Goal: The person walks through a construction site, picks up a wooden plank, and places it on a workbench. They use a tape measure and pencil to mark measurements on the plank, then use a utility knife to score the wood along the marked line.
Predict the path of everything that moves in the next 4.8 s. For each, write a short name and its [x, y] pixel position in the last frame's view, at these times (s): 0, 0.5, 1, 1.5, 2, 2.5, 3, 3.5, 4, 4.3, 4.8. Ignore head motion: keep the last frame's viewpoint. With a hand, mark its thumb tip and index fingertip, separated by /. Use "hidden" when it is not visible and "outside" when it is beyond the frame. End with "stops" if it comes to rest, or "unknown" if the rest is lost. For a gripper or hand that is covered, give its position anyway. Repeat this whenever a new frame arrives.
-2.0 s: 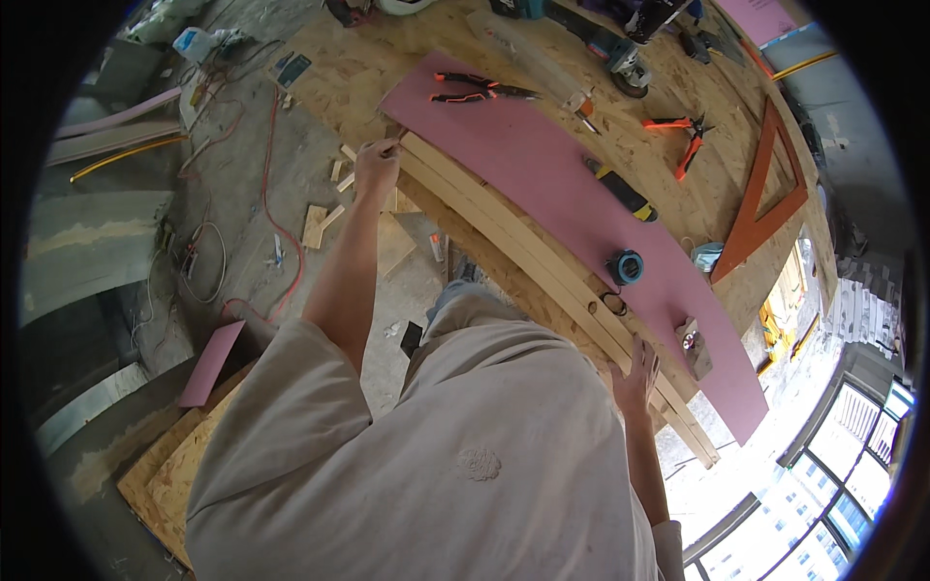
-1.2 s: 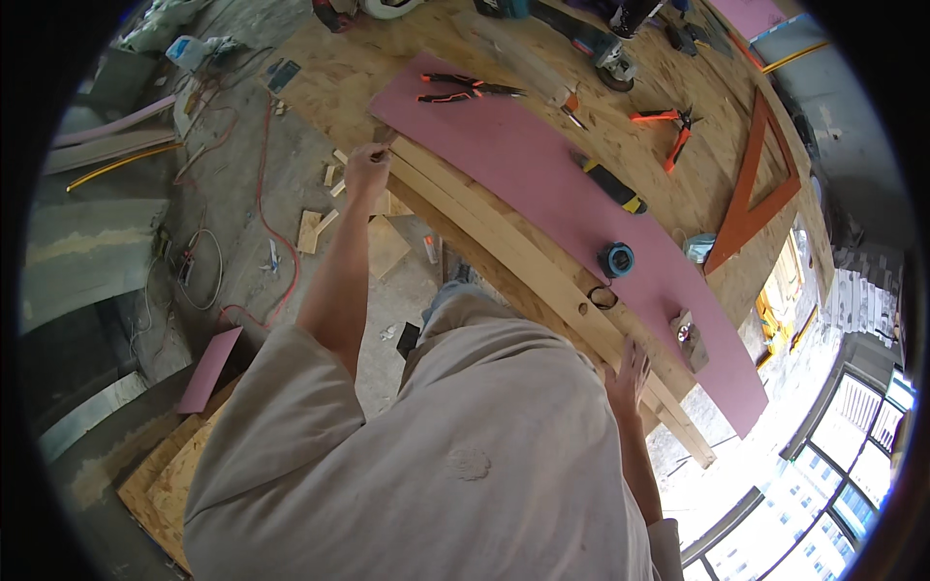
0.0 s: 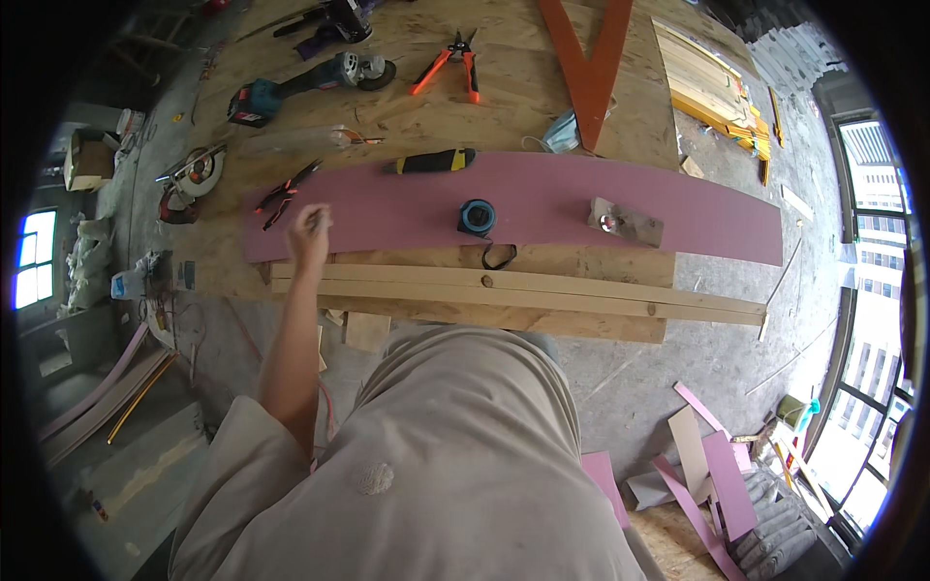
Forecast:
blue and black tape measure: [477, 216] [477, 216] [484, 219] [484, 245] [464, 342] [384, 335] [313, 304] [414, 335] [398, 302] [397, 298] [556, 322]
left hand: [323, 210]/[326, 207] [398, 213]/[400, 211] [496, 246]/[490, 200] [478, 222]/[493, 224] [475, 323]/[443, 283] [396, 312]/[404, 301] [315, 269]/[325, 259] [290, 295]/[290, 271] [295, 291]/[280, 246] [295, 289]/[284, 247] [289, 288]/[288, 257]
right hand: [560, 456]/[553, 460] [568, 459]/[559, 465] [587, 434]/[577, 442] [515, 274]/[532, 235] [472, 322]/[477, 311] [407, 282]/[419, 288] [317, 254]/[328, 249] [409, 305]/[422, 316] [388, 279]/[408, 284] [386, 277]/[408, 279] [534, 301]/[553, 298]

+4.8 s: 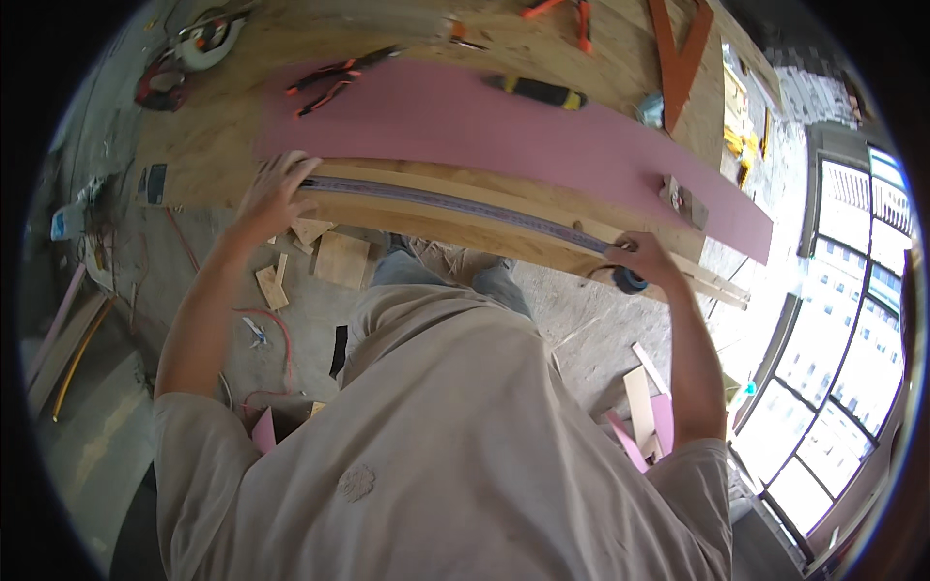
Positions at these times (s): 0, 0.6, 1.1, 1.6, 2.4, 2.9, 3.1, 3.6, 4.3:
blue and black tape measure: [629, 276] [674, 285] [678, 290] [635, 285] stops
left hand: [309, 200]/[317, 158] [415, 210]/[426, 163] [600, 256]/[617, 241] [600, 254]/[619, 241] [596, 245]/[617, 232] [604, 253]/[621, 240] stops
right hand: [606, 252]/[615, 252] [664, 262]/[671, 260] [667, 265]/[674, 266] [675, 249]/[671, 239] [540, 218]/[525, 223] [527, 227]/[520, 224] stops

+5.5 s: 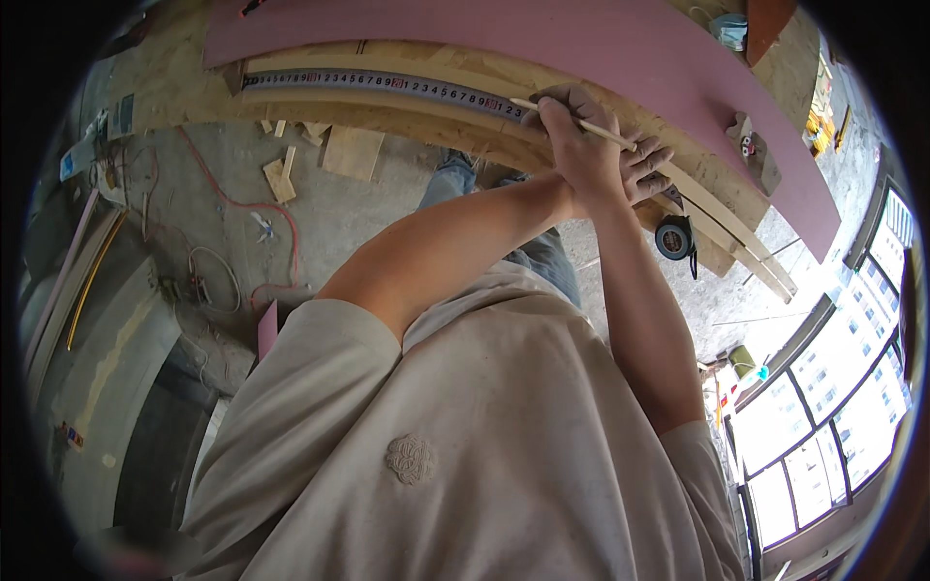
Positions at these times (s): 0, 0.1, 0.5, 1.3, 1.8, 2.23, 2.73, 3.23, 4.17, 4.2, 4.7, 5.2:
blue and black tape measure: [674, 238] [674, 238] [674, 238] [674, 238] [674, 238] [674, 238] [671, 232] [633, 252] [407, 151] [407, 143] [419, 123] [431, 122]
wooden pencil: [578, 123] [578, 118] [579, 118] [582, 114] [581, 115] [592, 117] [672, 216] [680, 233] [759, 284] [759, 280] [734, 262] [729, 248]
left hand: [637, 193]/[668, 180] [639, 196]/[670, 181] [642, 199]/[669, 181] [644, 201]/[672, 182] [640, 199]/[669, 181] [645, 199]/[669, 175] [639, 201]/[658, 182] [617, 195]/[626, 198] [454, 135]/[449, 134] [458, 125]/[451, 123] [486, 93]/[454, 88] [494, 99]/[458, 86]
right hand: [550, 104]/[538, 104] [549, 100]/[537, 101] [553, 99]/[539, 100] [552, 96]/[541, 97] [552, 95]/[541, 97] [567, 93]/[553, 89] [674, 202]/[684, 190] [651, 189]/[641, 182] [764, 265]/[759, 250] [762, 261]/[756, 248] [741, 237]/[734, 232] [733, 225]/[725, 221]

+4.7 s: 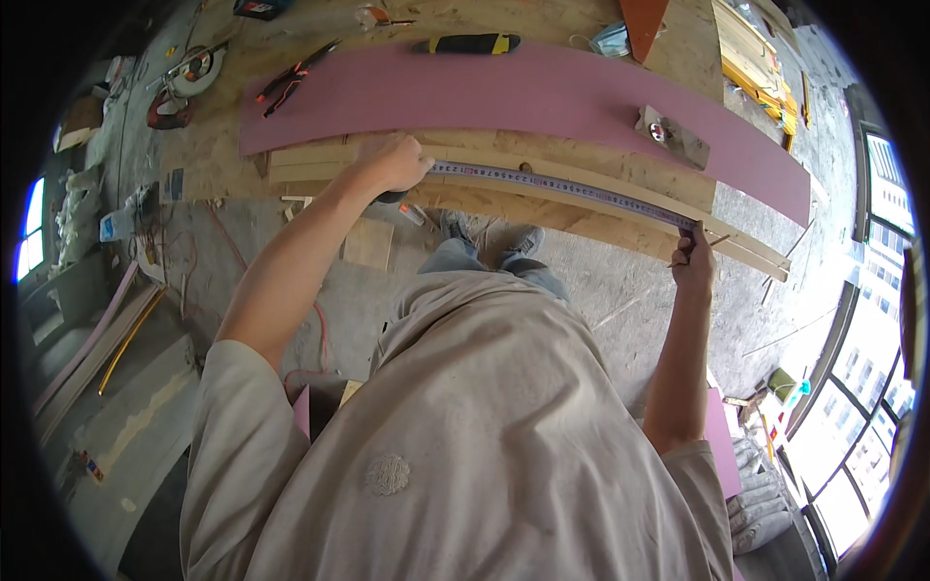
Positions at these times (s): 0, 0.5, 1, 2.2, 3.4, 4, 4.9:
blue and black tape measure: [389, 190] [400, 190] [412, 188] [429, 184] [382, 184] stops
wooden pencil: [702, 250] [693, 240] [696, 240] [701, 242] [715, 291] [696, 250] [695, 251]
left hand: [431, 159]/[412, 162] [438, 163]/[414, 160] [437, 162]/[418, 155] [443, 161]/[425, 154] [411, 161]/[381, 162] stops
right hand: [700, 223]/[691, 222] [689, 216]/[681, 216] [693, 218]/[682, 219] [696, 224]/[686, 224] [722, 275]/[701, 264] [690, 234]/[690, 230] [689, 235]/[690, 236]

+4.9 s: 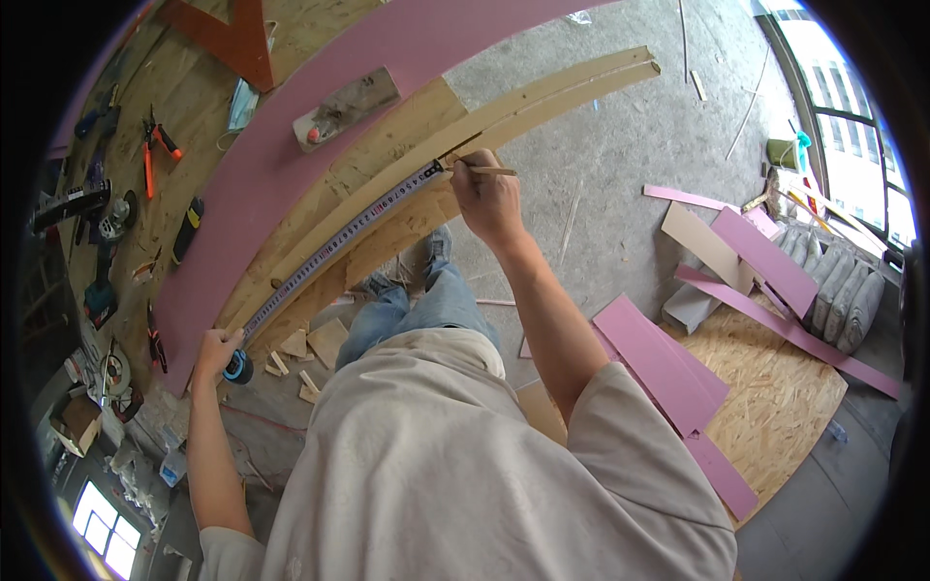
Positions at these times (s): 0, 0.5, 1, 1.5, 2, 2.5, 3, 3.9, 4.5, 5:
blue and black tape measure: [237, 366] [237, 366] [237, 365] [237, 367] [237, 366] [236, 366] [237, 367] [253, 406] [188, 320] [165, 324]
wooden pencil: [482, 170] [483, 165] [491, 169] [484, 165] [478, 158] [486, 166] [517, 146] [347, 233] hidden hidden
left hand: [241, 331]/[228, 351] [242, 331]/[229, 352] [242, 331]/[226, 352] [242, 332]/[229, 352] [242, 332]/[229, 353] [242, 333]/[230, 353] [243, 331]/[232, 351] [236, 343]/[278, 349] [172, 289]/[186, 303] [191, 350]/[197, 348]
right hand: [457, 165]/[461, 162] [458, 162]/[463, 164] [463, 160]/[467, 161] [456, 155]/[458, 156] [453, 153]/[457, 152] [457, 155]/[460, 156] [489, 150]/[483, 156] [323, 239]/[325, 234] [496, 306]/[501, 304] [512, 383]/[517, 383]

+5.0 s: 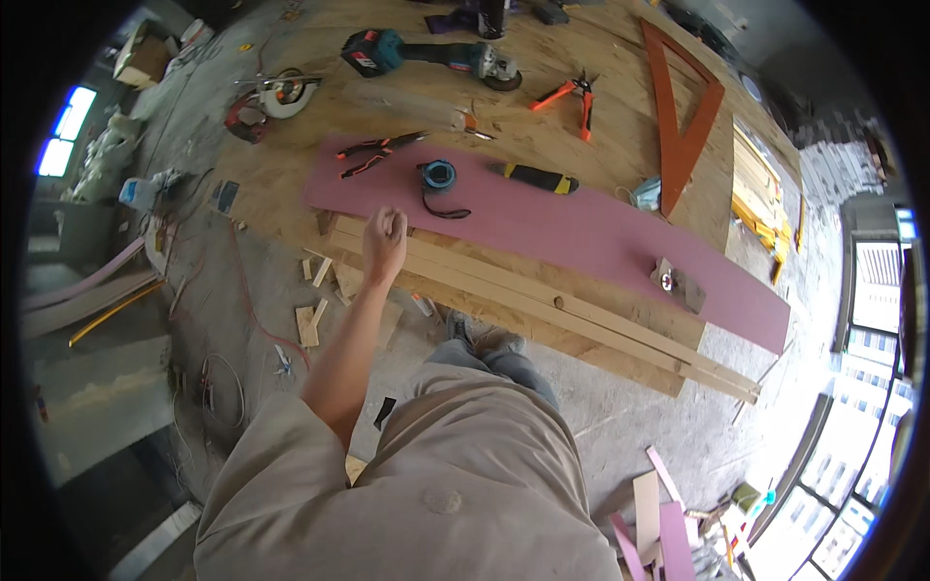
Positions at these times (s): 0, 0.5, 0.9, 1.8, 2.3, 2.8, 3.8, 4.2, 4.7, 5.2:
wooden pencil: hidden [579, 396] [443, 251] [307, 208] [405, 233] [490, 245] [508, 267] [515, 273] [515, 270] [516, 260]
yellow and black utility knife: [539, 179] [539, 179] [539, 179] [544, 175] [529, 280] [578, 309] [540, 316] stops
left hand: [404, 212]/[399, 215] [554, 337]/[547, 316] [435, 257]/[464, 251] [307, 213]/[315, 199] [407, 203]/[435, 193] [500, 230]/[526, 222] [498, 270]/[524, 261] [501, 283]/[528, 267] [518, 292]/[523, 271] [518, 282]/[525, 263]
right hand: [538, 492]/[534, 494] [591, 410]/[597, 405] [559, 267]/[557, 267] [545, 187]/[556, 173] [539, 286]/[525, 258] [590, 319]/[562, 301] [521, 340]/[562, 298] [527, 347]/[568, 306] [530, 345]/[572, 304] [529, 342]/[573, 300]

